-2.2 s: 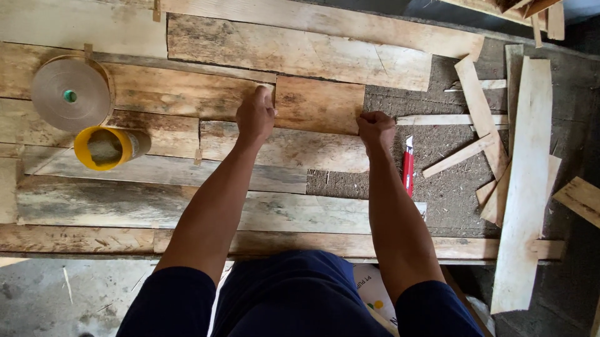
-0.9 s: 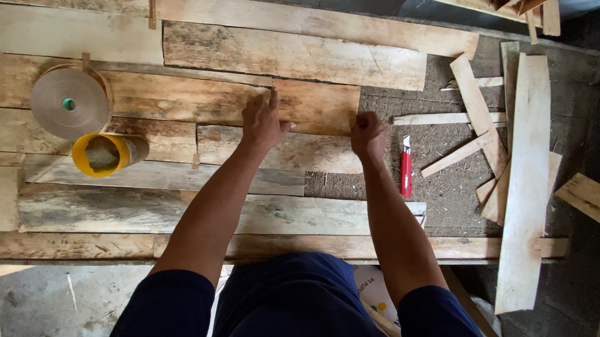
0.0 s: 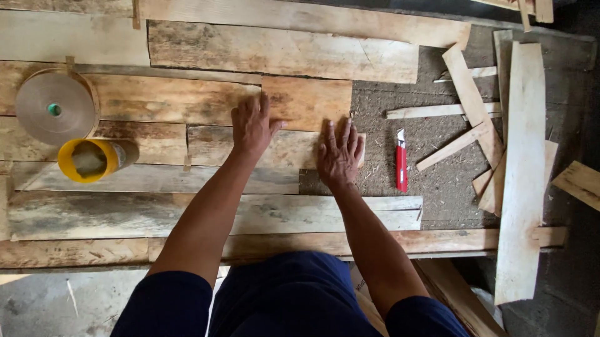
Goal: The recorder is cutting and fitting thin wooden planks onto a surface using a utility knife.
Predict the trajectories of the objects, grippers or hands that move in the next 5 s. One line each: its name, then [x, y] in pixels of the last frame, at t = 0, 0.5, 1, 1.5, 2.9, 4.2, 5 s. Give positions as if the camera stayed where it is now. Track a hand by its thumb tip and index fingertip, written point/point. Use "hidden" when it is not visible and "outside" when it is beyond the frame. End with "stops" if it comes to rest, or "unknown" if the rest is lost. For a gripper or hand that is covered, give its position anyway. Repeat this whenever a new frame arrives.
left hand: [286, 123]/[262, 92] [299, 149]/[286, 115] stops
right hand: [322, 145]/[330, 120] [321, 144]/[330, 120] [316, 115]/[327, 83] [304, 69]/[314, 36] [300, 74]/[291, 41] [306, 67]/[287, 41] [317, 98]/[326, 77]

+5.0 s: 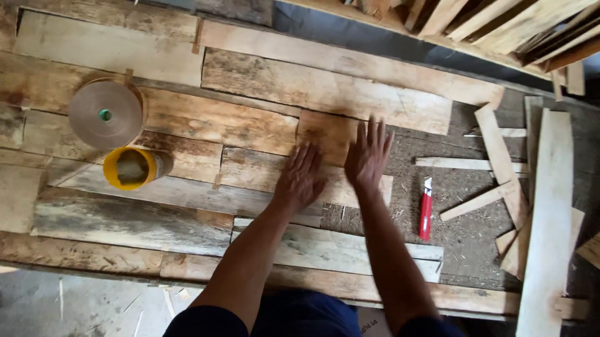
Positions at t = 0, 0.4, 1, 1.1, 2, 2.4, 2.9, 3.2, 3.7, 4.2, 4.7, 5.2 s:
left hand: [327, 181]/[319, 151] [327, 180]/[318, 147] [325, 179]/[317, 147] [323, 179]/[316, 146] [328, 177]/[320, 145] [328, 178]/[319, 146] [327, 177]/[319, 146] [324, 175]/[315, 145] [320, 177]/[314, 146] [319, 176]/[314, 147] [329, 191]/[315, 164] [261, 263]/[238, 253]
right hand: [351, 138]/[362, 120] [341, 176]/[361, 153] [338, 126]/[358, 101] [340, 125]/[357, 100] [420, 114]/[448, 112] [417, 115]/[445, 114] [424, 114]/[449, 112] [390, 141]/[408, 122] [368, 215]/[381, 192] [353, 191]/[366, 164] stops

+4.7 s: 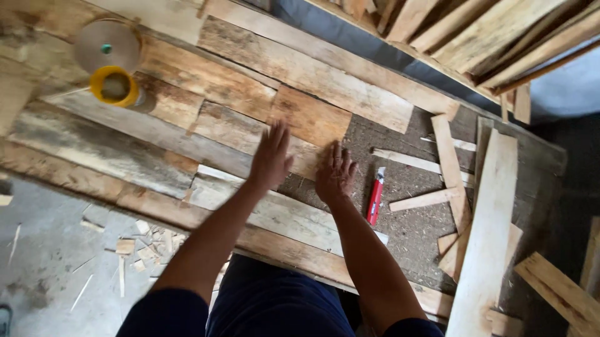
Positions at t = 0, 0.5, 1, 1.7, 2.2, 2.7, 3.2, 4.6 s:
red utility knife: [376, 198] [376, 198] [376, 198] [376, 198] [378, 172] [391, 173] [394, 179] [62, 132]
roll of brown paper tape: [106, 49] [106, 49] [106, 49] [116, 45] [109, 42] [106, 44] [90, 42] [85, 44]
strip of brown paper tape: hidden hidden hidden hidden hidden [108, 130] [100, 150] [96, 174]
left hand: [295, 156]/[286, 126] [219, 209]/[200, 195] [115, 111]/[109, 99] [129, 77]/[130, 60] [110, 85]/[107, 85] [120, 92]/[120, 98] [100, 111]/[103, 110] [99, 142]/[103, 126]
right hand: [319, 170]/[333, 145] [321, 171]/[336, 147] [324, 179]/[348, 163] [275, 183]/[289, 165] [364, 187]/[387, 178] [388, 189]/[399, 185] [393, 179]/[400, 172] [134, 144]/[117, 132]

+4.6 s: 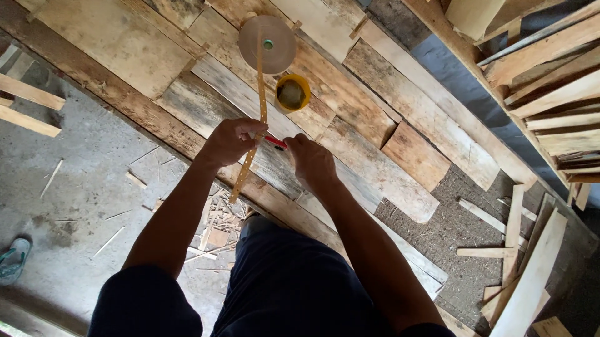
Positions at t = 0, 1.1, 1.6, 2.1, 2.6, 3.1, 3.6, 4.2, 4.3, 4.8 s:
red utility knife: [278, 143] [367, 158] [362, 166] stops
strip of brown paper tape: [245, 170] [257, 153] [286, 138] [293, 94] [288, 78] [306, 99] [295, 56] [288, 76] [289, 80] [311, 111]
left hand: [260, 142]/[265, 127] [242, 132]/[242, 125] [270, 119]/[268, 116] [273, 80]/[271, 76] [304, 92]/[262, 84] [303, 91]/[264, 90] [297, 92]/[271, 92] [303, 93]/[270, 97] [302, 93]/[270, 96] [298, 91]/[269, 98]
right hand: [297, 158]/[285, 141] [357, 170]/[367, 160] [337, 152]/[342, 146] [314, 113]/[313, 113] [308, 100]/[319, 99] [323, 109]/[332, 107] [331, 89]/[334, 86] [307, 99]/[315, 98] [308, 100]/[315, 97] [321, 122]/[331, 118]

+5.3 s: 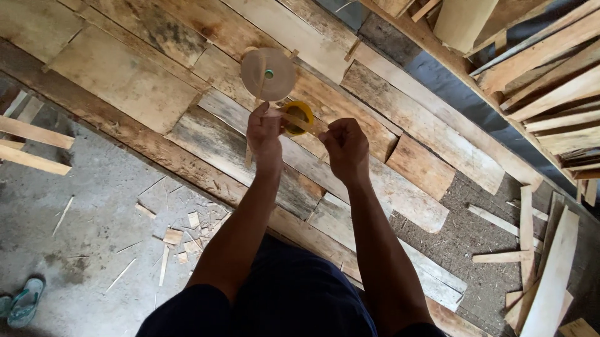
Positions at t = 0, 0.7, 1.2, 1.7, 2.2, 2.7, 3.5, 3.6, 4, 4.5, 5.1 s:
red utility knife: [367, 189] [367, 189] [367, 189] [367, 189] [367, 189] [367, 189] [367, 189] [367, 189] [363, 181] [394, 197] [442, 262]
strip of brown paper tape: [300, 123] [296, 119] [289, 119] [276, 109] [284, 119] [264, 124] [229, 144] [244, 160] [259, 210] [295, 222] [368, 235]
left hand: [263, 115]/[265, 102] [279, 116]/[270, 110] [271, 118]/[259, 112] [258, 109]/[241, 106] [271, 120]/[257, 117] [243, 128]/[228, 128] [210, 133]/[196, 125] [223, 149]/[211, 152] [250, 195]/[234, 183] [298, 212]/[287, 196] [377, 220]/[368, 200]
right hand: [322, 133]/[332, 130] [315, 148]/[306, 119] [299, 142]/[293, 116] [317, 149]/[324, 106] [288, 145]/[291, 115] [304, 142]/[296, 111] [338, 170]/[340, 147] [353, 180]/[359, 159] [356, 181]/[366, 170] [395, 202]/[389, 197] [447, 266]/[444, 256]

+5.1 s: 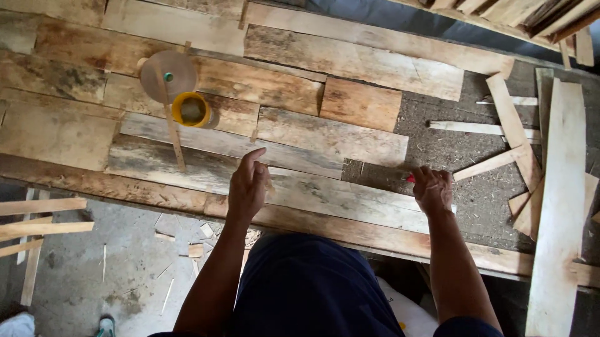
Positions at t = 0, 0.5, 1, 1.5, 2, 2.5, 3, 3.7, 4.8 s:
strip of brown paper tape: [268, 183] [283, 177] [296, 171] [309, 166] [307, 161] [283, 180] [286, 177] [310, 149] [310, 146]
left hand: [263, 165]/[261, 150] [312, 172]/[308, 136] [317, 178]/[299, 137] [311, 171]/[308, 170] [308, 164]/[306, 166] [285, 168]/[282, 172] [285, 161]/[285, 162] [312, 126]/[311, 131] [312, 127]/[311, 127]
right hand: [418, 181]/[411, 172] [341, 175]/[343, 161] [310, 174]/[309, 161] [312, 162]/[318, 151] [312, 157]/[316, 145] [333, 136]/[334, 130] [326, 140]/[324, 130] [328, 136]/[323, 126] [315, 117]/[313, 116]

